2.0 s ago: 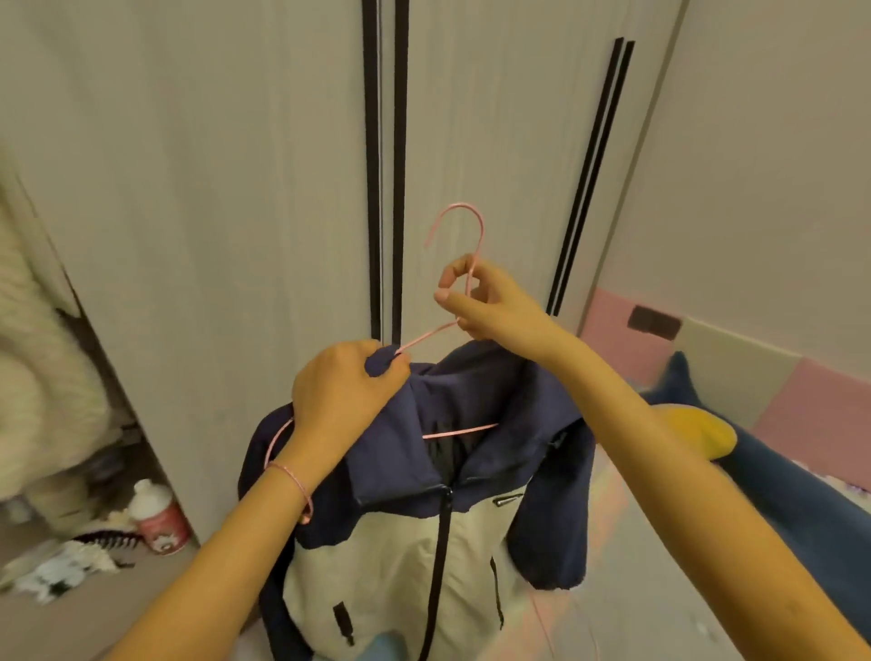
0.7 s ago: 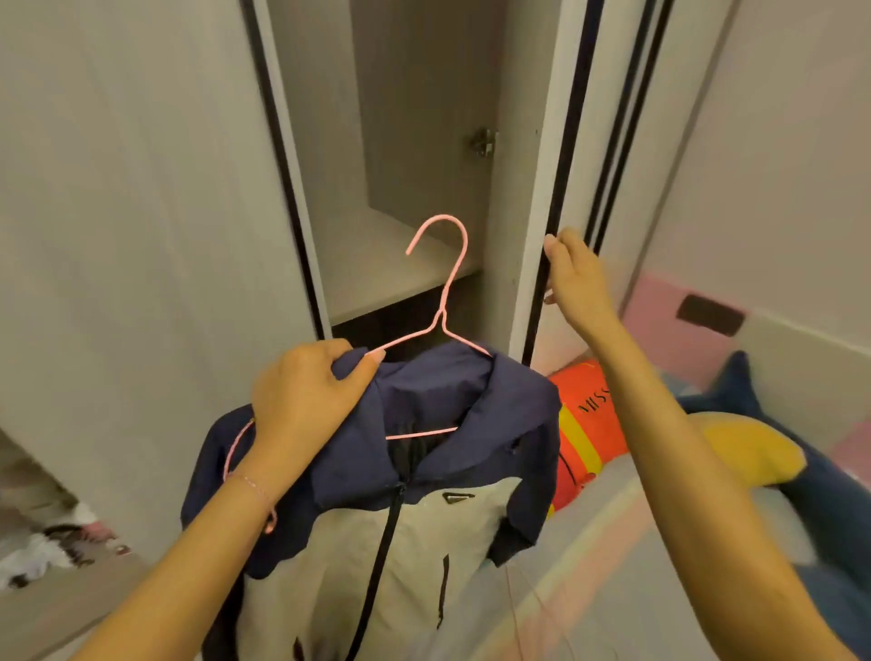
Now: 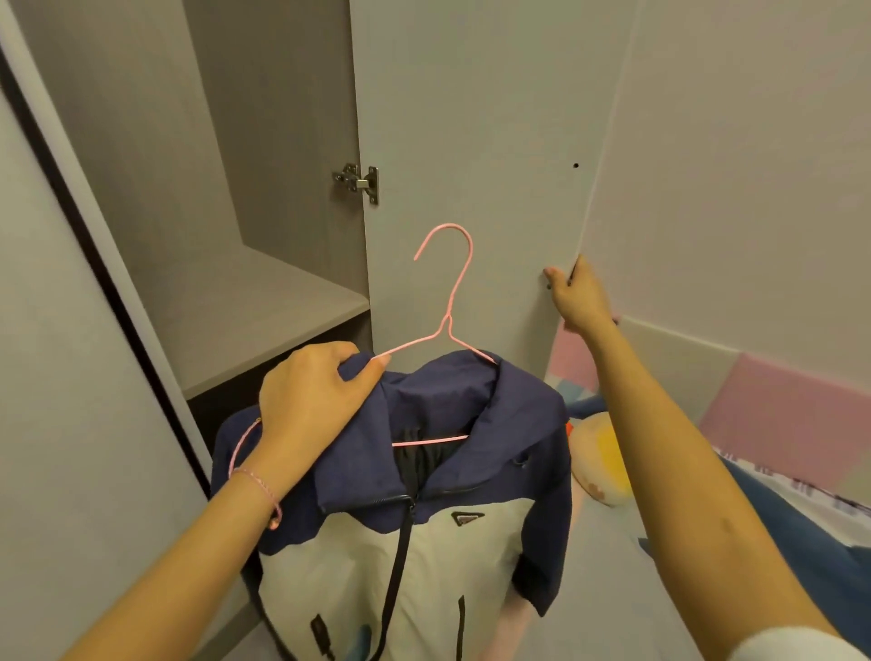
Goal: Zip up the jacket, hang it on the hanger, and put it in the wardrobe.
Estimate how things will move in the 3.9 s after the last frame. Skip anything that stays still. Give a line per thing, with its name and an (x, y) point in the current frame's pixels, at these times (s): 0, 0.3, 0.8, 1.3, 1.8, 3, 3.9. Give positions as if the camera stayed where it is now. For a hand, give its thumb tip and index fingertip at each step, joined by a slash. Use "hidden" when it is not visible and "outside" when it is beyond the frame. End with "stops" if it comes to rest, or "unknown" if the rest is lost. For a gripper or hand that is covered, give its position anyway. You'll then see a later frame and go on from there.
navy and cream jacket: (401, 518) (404, 508) (383, 508) (390, 504) (387, 497) outside (313, 402)
pink wire hanger: (446, 324) (448, 319) (416, 282) (336, 304) (330, 313) outside (194, 131)
grey wardrobe door with black handle: (75, 395) (75, 395) (75, 395) outside outside hidden hidden
left hand: (381, 351)/(360, 378) (383, 342)/(364, 370) (354, 309)/(333, 334) (159, 404)/(174, 354) (187, 429)/(182, 443) unknown
right hand: (548, 267)/(558, 261) (554, 282)/(579, 267) (469, 330)/(490, 351) (405, 328)/(415, 346) (389, 346)/(407, 374) outside (311, 226)/(348, 234)

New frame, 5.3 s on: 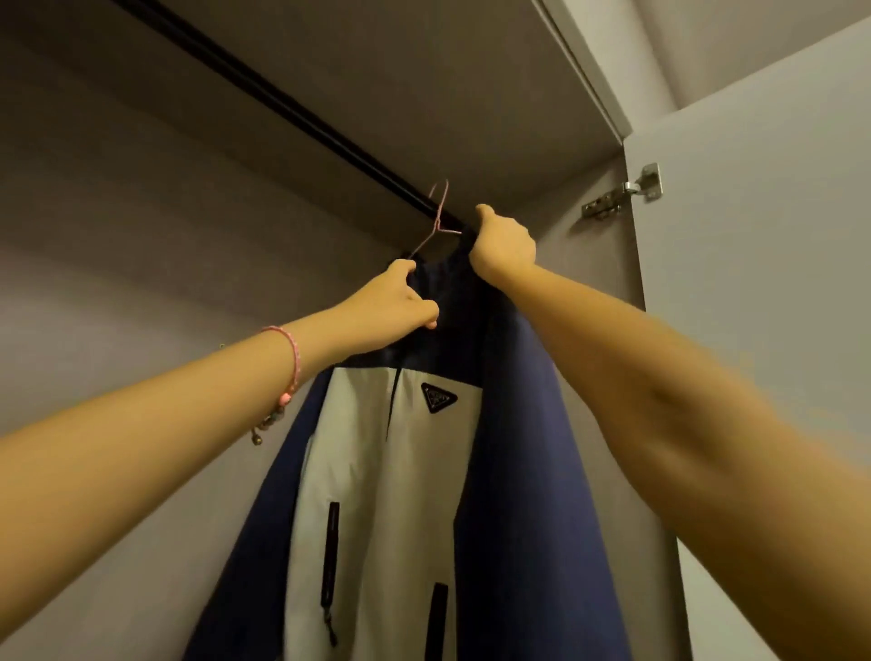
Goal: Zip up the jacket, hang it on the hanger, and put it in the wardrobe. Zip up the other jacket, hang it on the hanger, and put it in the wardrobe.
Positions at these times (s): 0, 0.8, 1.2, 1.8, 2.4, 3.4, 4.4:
navy and cream jacket: (435, 470) (485, 487) (483, 524) outside hidden hidden hidden
pink wire hanger: (437, 225) (486, 285) (491, 284) (491, 284) hidden hidden hidden
left hand: (435, 313)/(414, 257) (420, 403)/(437, 392) (463, 517)/(440, 466) outside outside unknown
right hand: (490, 243)/(484, 205) (534, 310)/(525, 290) (503, 453)/(500, 406) outside outside unknown

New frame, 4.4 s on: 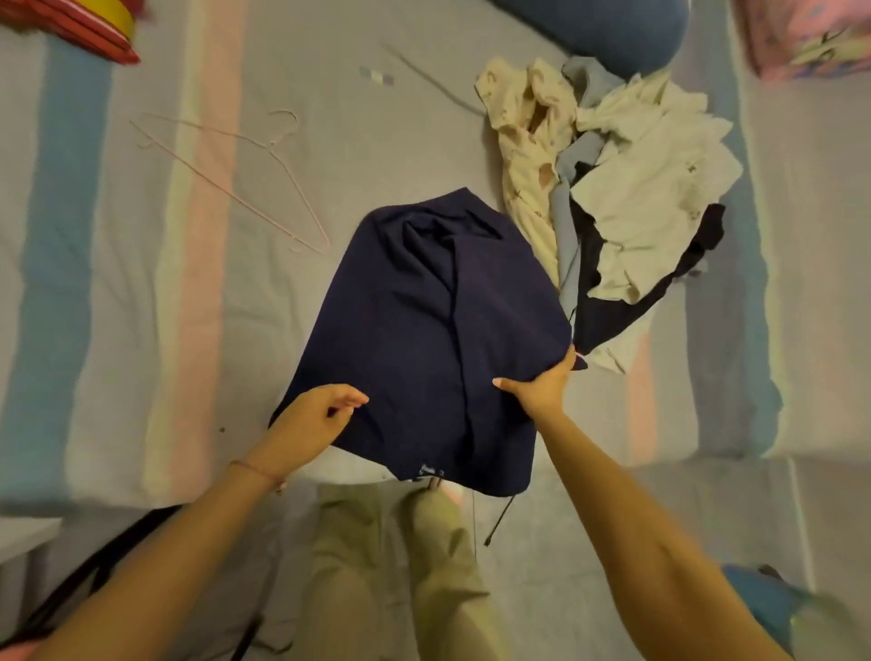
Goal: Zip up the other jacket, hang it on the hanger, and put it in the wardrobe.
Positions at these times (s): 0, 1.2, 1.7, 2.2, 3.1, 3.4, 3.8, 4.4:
light blue jacket with navy lining: (429, 341) (647, 446) (660, 478) (784, 283) (738, 236) (851, 320) outside (707, 297)
right hand: (497, 376)/(565, 346) outside unknown

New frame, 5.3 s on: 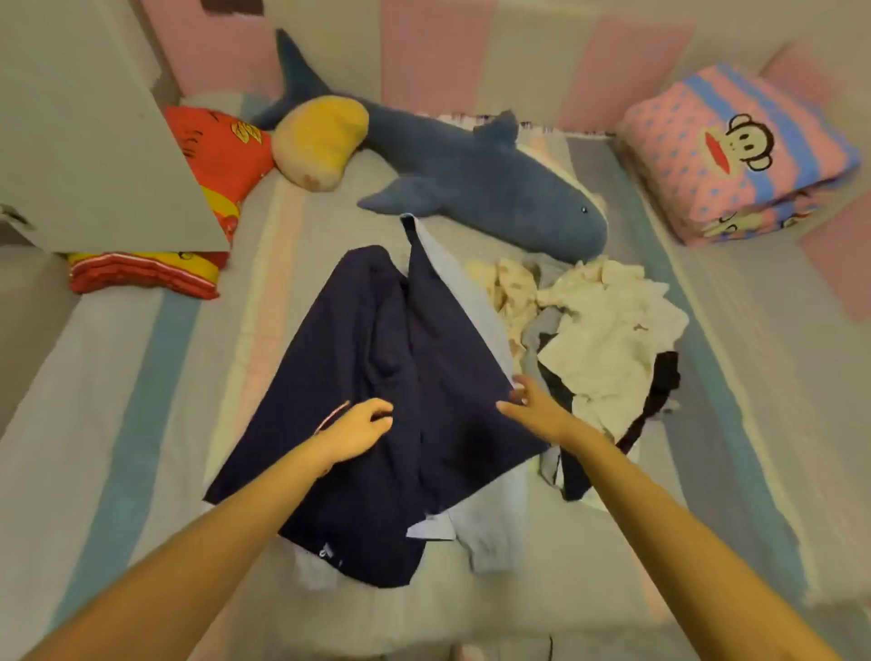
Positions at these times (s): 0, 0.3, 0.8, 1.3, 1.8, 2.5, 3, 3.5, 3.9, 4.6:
light blue jacket with navy lining: (388, 409) (388, 416) (388, 419) (385, 427) (381, 431) (399, 439) (405, 448) (410, 447) (407, 444) (407, 455)
left hand: (391, 419)/(396, 407) (380, 518)/(385, 499) (391, 527)/(391, 507) (283, 527)/(271, 522) (263, 485)/(249, 478) (418, 504)/(411, 494) (411, 509)/(410, 510) (408, 512)/(406, 510) (388, 505)/(387, 506) (401, 501)/(401, 504)
right hand: (495, 410)/(511, 381) (504, 495)/(516, 492) (508, 439)/(509, 441) (415, 516)/(420, 490) (389, 469)/(387, 481) (418, 507)/(414, 505) (416, 510)/(408, 507) (417, 509)/(413, 515) (411, 514)/(411, 519) (412, 505)/(408, 509)

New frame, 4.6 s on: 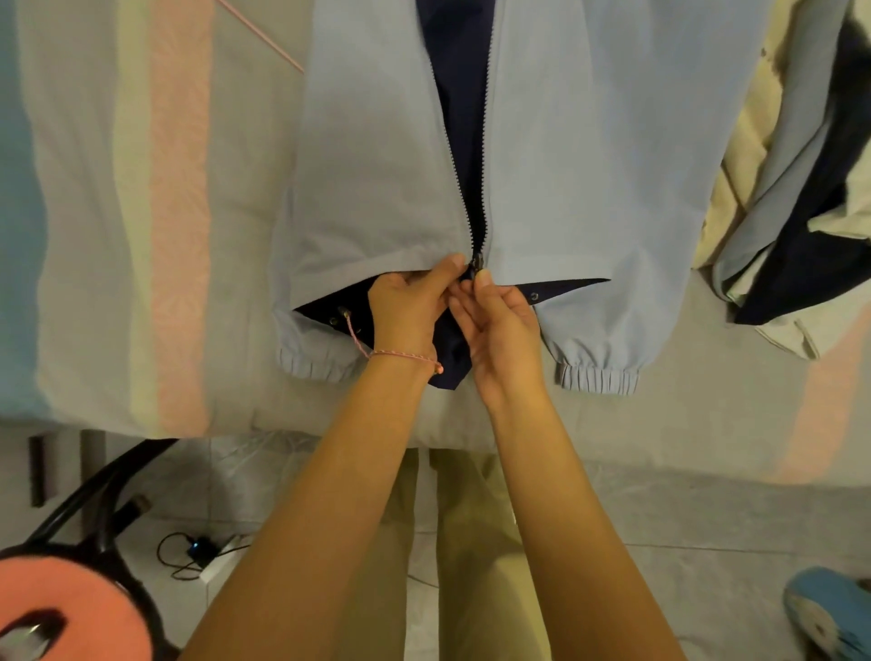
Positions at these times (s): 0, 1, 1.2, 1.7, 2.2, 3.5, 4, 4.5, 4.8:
light blue jacket with navy lining: (490, 170) (481, 188) (484, 187) (477, 187) (481, 197) (473, 172) (472, 174) (444, 63) hidden
left hand: (460, 264)/(460, 269) (445, 262)/(441, 265) (449, 270)/(447, 270) (436, 268)/(434, 266) (446, 265)/(443, 267) (419, 275)/(416, 285) (410, 274)/(412, 267) (323, 354)/(316, 332) outside
right hand: (481, 275)/(473, 282) (458, 276)/(454, 285) (464, 273)/(459, 283) (455, 279)/(451, 291) (459, 278)/(456, 285) (435, 260)/(429, 251) (417, 232)/(422, 235) (328, 288)/(347, 288) unknown

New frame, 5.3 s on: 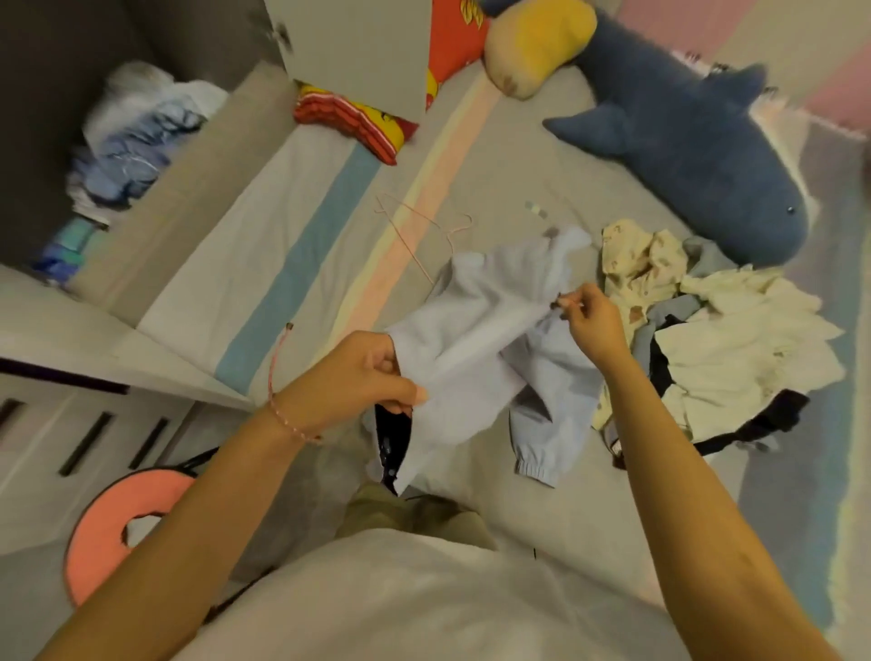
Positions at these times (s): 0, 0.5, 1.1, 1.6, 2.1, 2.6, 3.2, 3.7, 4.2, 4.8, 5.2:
light blue jacket with navy lining: (483, 348) (482, 367) (471, 392) (442, 416) (460, 410) (481, 437) (577, 433) (598, 450) (568, 439) (536, 474) (525, 460)
left hand: (421, 390)/(430, 373) (464, 369)/(454, 354) (473, 420)/(438, 411) (438, 484)/(428, 488) (424, 350)/(420, 363) (448, 356)/(427, 363) (523, 333)/(545, 295) (595, 461)/(609, 325) (491, 289)/(511, 292) (613, 414)/(671, 301) (551, 297)/(594, 247)
right hand: (567, 298)/(571, 309) (487, 334)/(493, 344) (555, 362)/(559, 371) (510, 336)/(506, 352) (392, 442)/(350, 426) (516, 359)/(580, 304) (728, 277)/(786, 333) (747, 275)/(742, 299) (695, 355)/(690, 375) (636, 329)/(615, 297) (592, 398)/(583, 390)

